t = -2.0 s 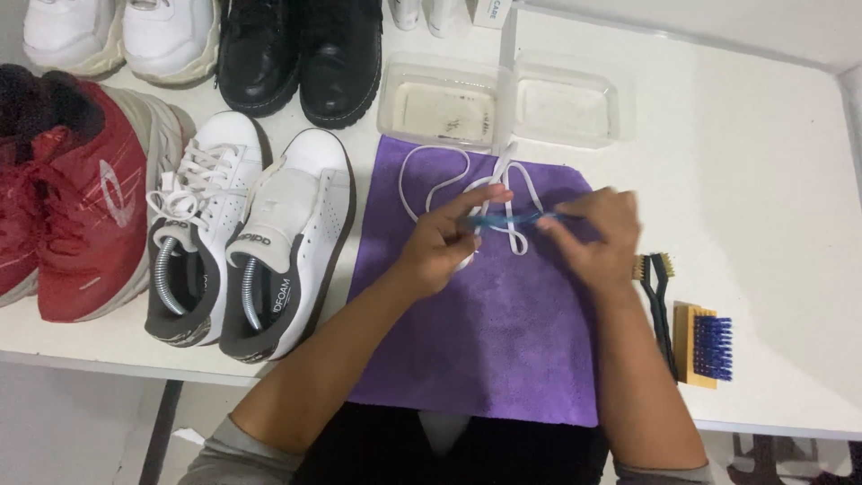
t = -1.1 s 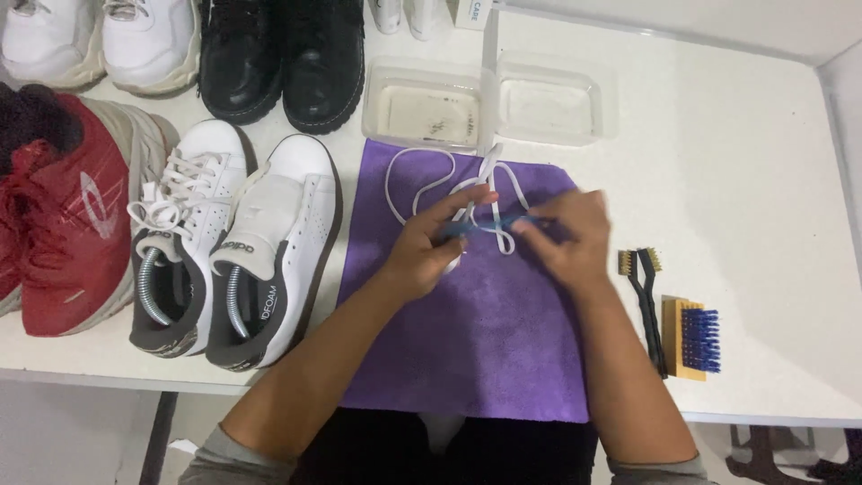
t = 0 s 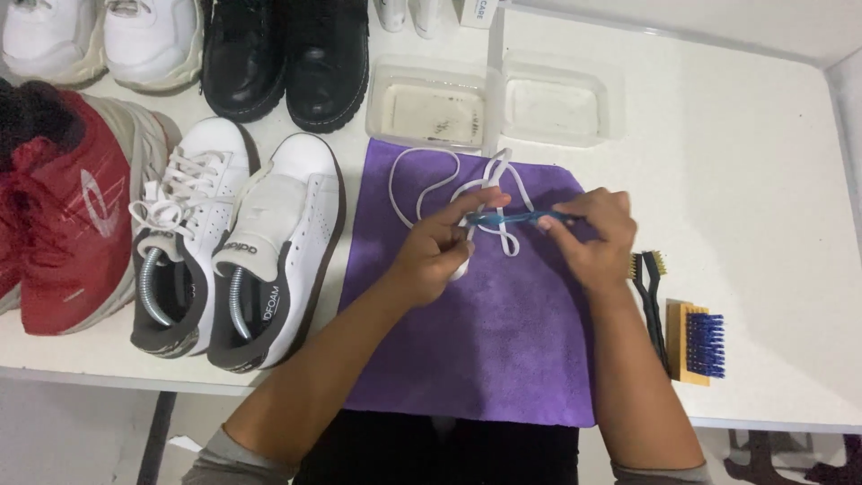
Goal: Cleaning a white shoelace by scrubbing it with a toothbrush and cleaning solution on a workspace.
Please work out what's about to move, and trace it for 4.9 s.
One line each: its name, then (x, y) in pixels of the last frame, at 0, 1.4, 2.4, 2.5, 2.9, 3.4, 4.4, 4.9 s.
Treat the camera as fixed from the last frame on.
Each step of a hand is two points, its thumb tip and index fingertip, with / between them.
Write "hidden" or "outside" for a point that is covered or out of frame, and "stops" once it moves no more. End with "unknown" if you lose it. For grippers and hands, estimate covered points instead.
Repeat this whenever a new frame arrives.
blue toothbrush: (532, 216) (512, 231) (524, 224) (520, 222) (549, 208) (524, 224) (555, 207) (513, 226)
right hand: (536, 217)/(554, 209) (517, 229)/(534, 220) (532, 222)/(550, 214) (527, 221)/(545, 213) (555, 211)/(574, 205) (533, 224)/(551, 214) (558, 210)/(578, 204) (519, 224)/(538, 216)

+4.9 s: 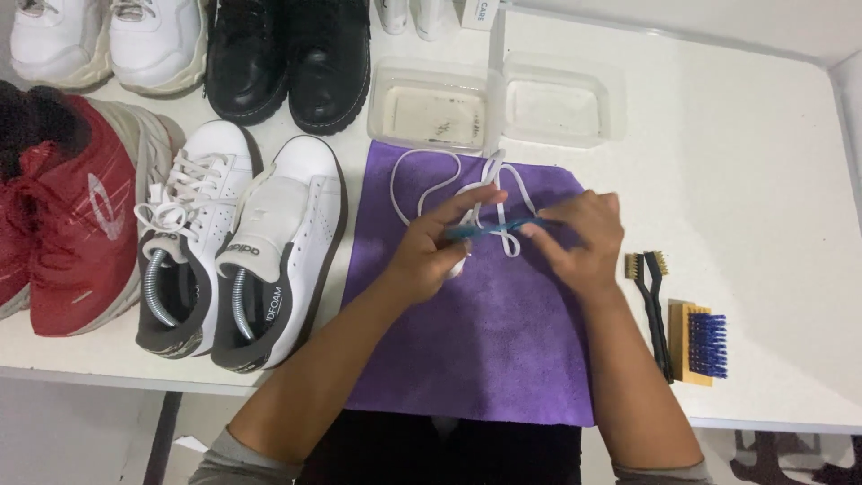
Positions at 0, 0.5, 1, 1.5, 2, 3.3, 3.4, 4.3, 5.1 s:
blue toothbrush: (513, 225) (548, 207) (517, 226) (547, 205) (542, 233) (627, 203) (629, 204) (671, 203) (610, 209)
loose white shoelace: (475, 206) (474, 207) (477, 205) (470, 205) (478, 209) (501, 211) (501, 211) (502, 217) (496, 213)
left hand: (466, 254)/(495, 190) (469, 246)/(496, 180) (469, 248)/(494, 189) (465, 240)/(482, 188) (483, 256)/(466, 165) (499, 247)/(509, 247) (496, 245)/(504, 247) (488, 251)/(507, 239) (497, 264)/(521, 226)
right hand: (519, 223)/(537, 215) (553, 211)/(572, 205) (520, 225)/(541, 217) (549, 207)/(566, 199) (498, 253)/(493, 211) (558, 205)/(547, 205) (562, 205)/(549, 199) (593, 192)/(593, 205) (547, 206)/(551, 213)

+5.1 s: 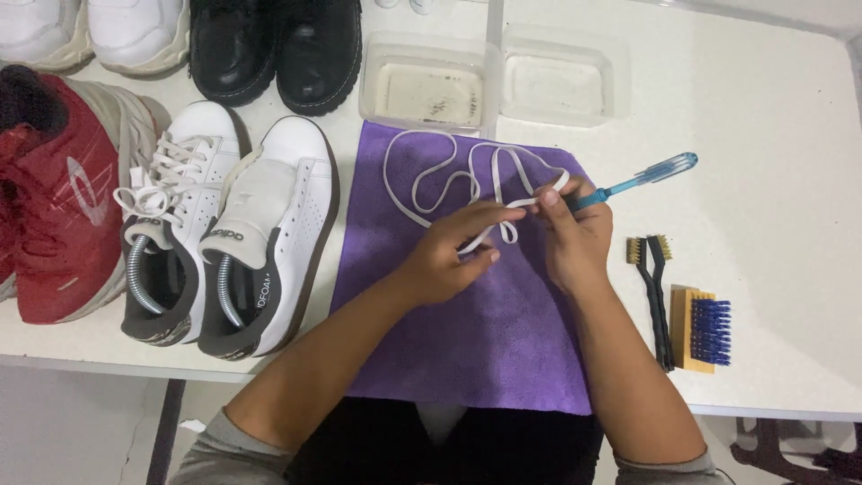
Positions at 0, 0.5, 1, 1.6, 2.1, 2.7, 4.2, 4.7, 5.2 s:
blue toothbrush: (613, 190) (602, 188) (572, 181) (505, 136) (495, 113) (527, 134) (544, 152) (552, 156) (497, 154)
loose white shoelace: (493, 195) (494, 197) (488, 199) (473, 190) stops
left hand: (494, 249)/(518, 209) (483, 230)/(520, 213) (484, 241)/(515, 195) (473, 231)/(499, 178) stops
right hand: (546, 188)/(551, 195) (536, 190)/(540, 199) (535, 193)/(528, 188) (537, 164)/(533, 151) (537, 130)/(526, 121) (567, 154)/(555, 143) (589, 172)/(572, 161) (596, 180)/(579, 167) (535, 170)/(522, 160)

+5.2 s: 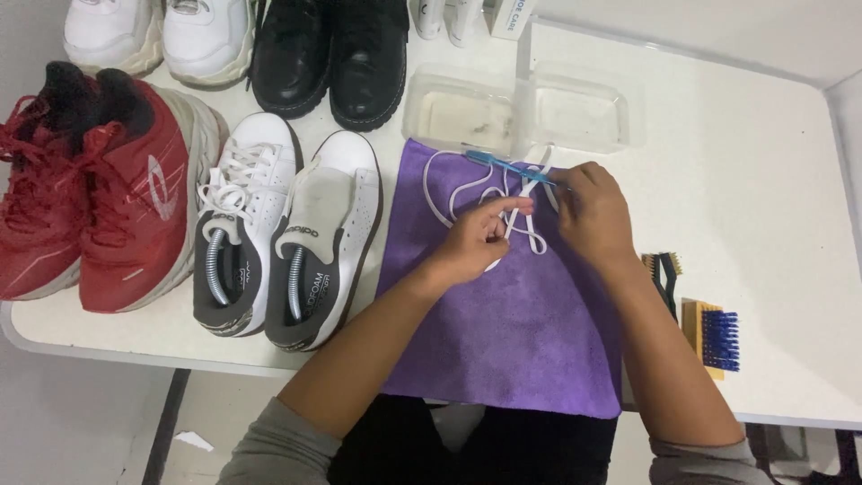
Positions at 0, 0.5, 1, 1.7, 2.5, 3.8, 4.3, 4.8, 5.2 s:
blue toothbrush: (529, 172) (519, 159) (564, 191) (562, 215) (569, 205) (579, 209) (553, 222) (564, 220) (548, 226)
left hand: (508, 242)/(532, 194) (507, 243)/(533, 192) (503, 235)/(518, 182) (504, 234)/(521, 180) (502, 238)/(519, 184) (508, 243)/(530, 185) stops
right hand: (564, 188)/(553, 178) (553, 174)/(543, 165) (582, 198)/(588, 192) (579, 217)/(582, 212) (589, 207)/(592, 204) (597, 210)/(601, 207) (569, 221)/(571, 216) (581, 220)/(583, 215) (561, 225)/(564, 219)

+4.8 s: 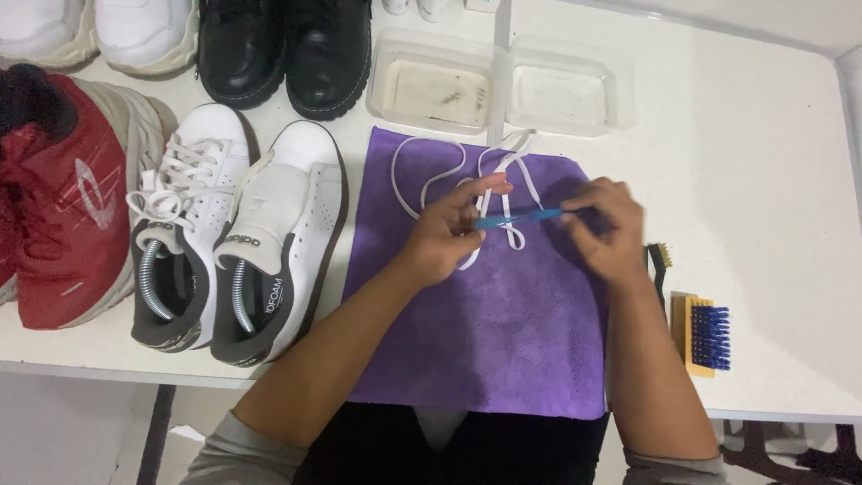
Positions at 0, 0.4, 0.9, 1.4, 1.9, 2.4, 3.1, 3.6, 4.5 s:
blue toothbrush: (541, 214) (524, 221) (551, 211) (520, 224) (549, 210) (519, 221) (519, 222) (552, 206) (521, 224)
right hand: (560, 214)/(562, 209) (538, 220)/(542, 214) (569, 211)/(573, 206) (534, 223)/(535, 216) (566, 210)/(570, 204) (533, 220)/(537, 213) (532, 221)/(538, 213) (573, 207)/(574, 200) (536, 222)/(540, 217)

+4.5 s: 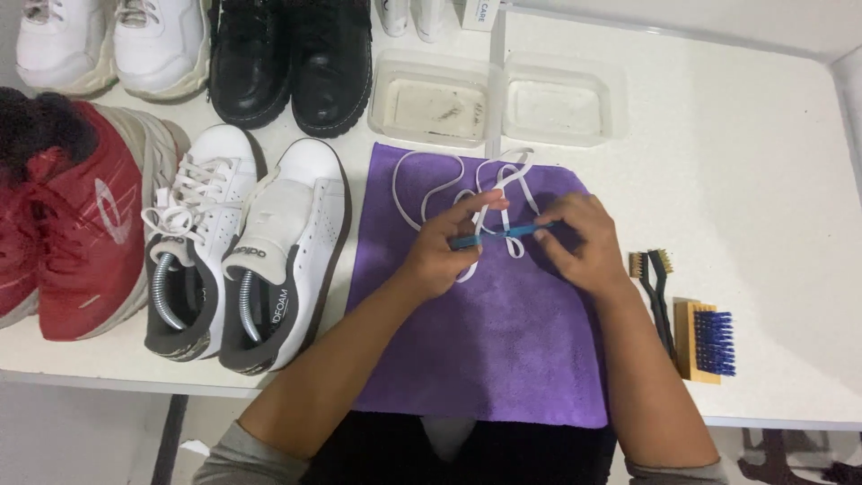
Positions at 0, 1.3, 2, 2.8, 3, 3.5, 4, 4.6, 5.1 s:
blue toothbrush: (519, 232) (523, 226) (520, 229) (528, 222) (541, 218) (519, 226) (549, 210) (515, 228) (542, 211)
right hand: (533, 229)/(537, 224) (542, 223)/(546, 217) (537, 228)/(542, 221) (546, 222)/(551, 216) (557, 217)/(559, 212) (536, 227)/(542, 220) (566, 211)/(571, 207) (530, 224)/(535, 220) (561, 213)/(565, 206)

